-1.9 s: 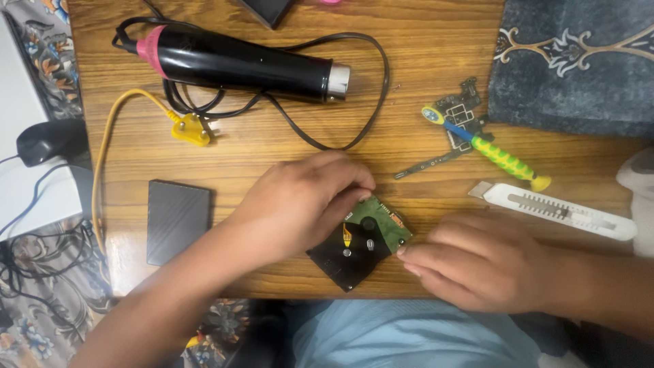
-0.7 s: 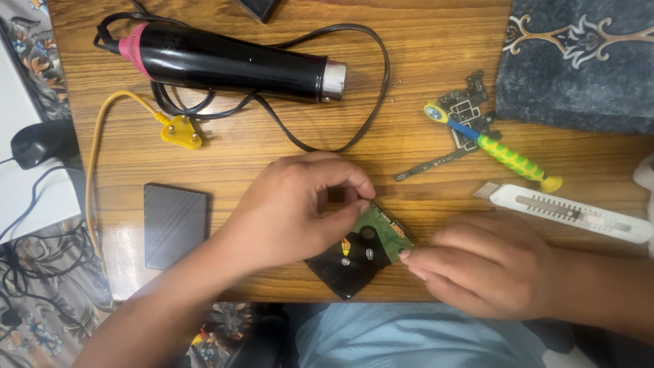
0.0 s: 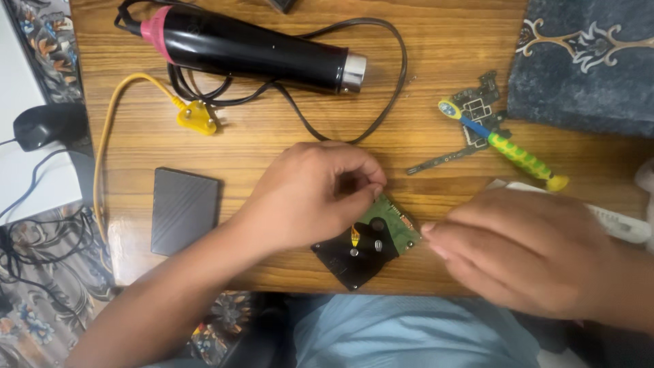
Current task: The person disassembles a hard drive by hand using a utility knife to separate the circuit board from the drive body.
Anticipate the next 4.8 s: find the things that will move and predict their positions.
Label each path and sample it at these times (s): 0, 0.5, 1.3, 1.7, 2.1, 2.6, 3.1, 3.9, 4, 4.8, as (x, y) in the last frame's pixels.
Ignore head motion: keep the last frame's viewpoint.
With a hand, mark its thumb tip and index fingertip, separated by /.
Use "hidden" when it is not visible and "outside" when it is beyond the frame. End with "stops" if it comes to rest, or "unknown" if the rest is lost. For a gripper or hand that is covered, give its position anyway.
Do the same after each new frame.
left hand: (371, 196)/(375, 186) (362, 197)/(369, 187) (361, 199)/(366, 185) (361, 210)/(367, 182) (364, 219)/(367, 178) (365, 220)/(370, 165) stops
right hand: (436, 252)/(434, 233) (402, 219)/(395, 194) (389, 210)/(389, 193) (391, 210)/(386, 192) (392, 208)/(382, 191) (395, 213)/(383, 196) (399, 213)/(386, 193) (397, 215)/(388, 197) (399, 215)/(386, 196) (396, 210)/(385, 189)

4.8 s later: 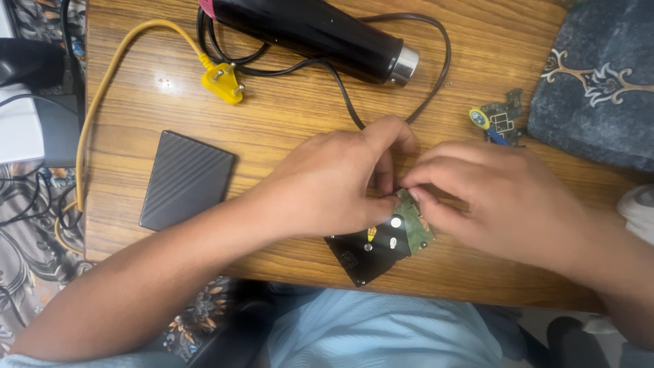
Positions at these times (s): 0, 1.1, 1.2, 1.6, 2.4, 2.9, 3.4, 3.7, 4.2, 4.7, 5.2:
left hand: (395, 209)/(406, 151) (389, 199)/(402, 146) (389, 199)/(402, 146) (389, 197)/(402, 143) (384, 198)/(397, 144) (388, 197)/(397, 144) (388, 198)/(399, 143) (389, 198)/(399, 144) (388, 199)/(400, 145) (388, 199)/(406, 141) (388, 198)/(402, 138)
right hand: (420, 203)/(409, 182) (416, 195)/(407, 179) (415, 196)/(406, 175) (415, 190)/(407, 177) (414, 209)/(412, 183) (414, 206)/(409, 186) (413, 202)/(418, 187) (410, 205)/(415, 190) (410, 208)/(411, 189) (419, 207)/(417, 187) (407, 212)/(412, 186)

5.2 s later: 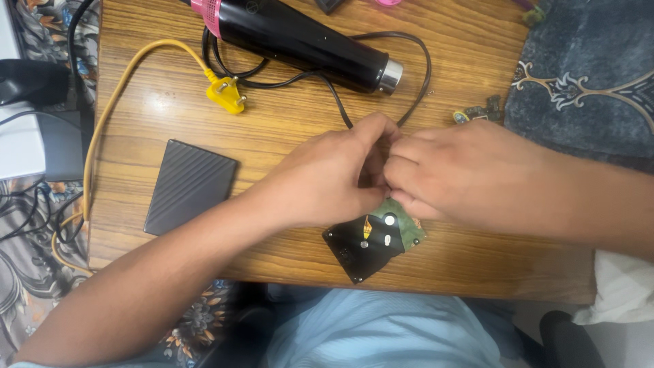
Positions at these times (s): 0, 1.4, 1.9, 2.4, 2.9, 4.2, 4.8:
left hand: (382, 193)/(392, 138) (383, 194)/(394, 142) (383, 193)/(397, 139) (383, 194)/(396, 138) (381, 195)/(392, 142) (388, 194)/(390, 185) (385, 191)/(389, 175)
right hand: (400, 206)/(403, 181) (416, 202)/(407, 184) (408, 203)/(410, 183) (407, 203)/(405, 182) (402, 207)/(402, 179) (420, 196)/(413, 182) (407, 205)/(402, 188)

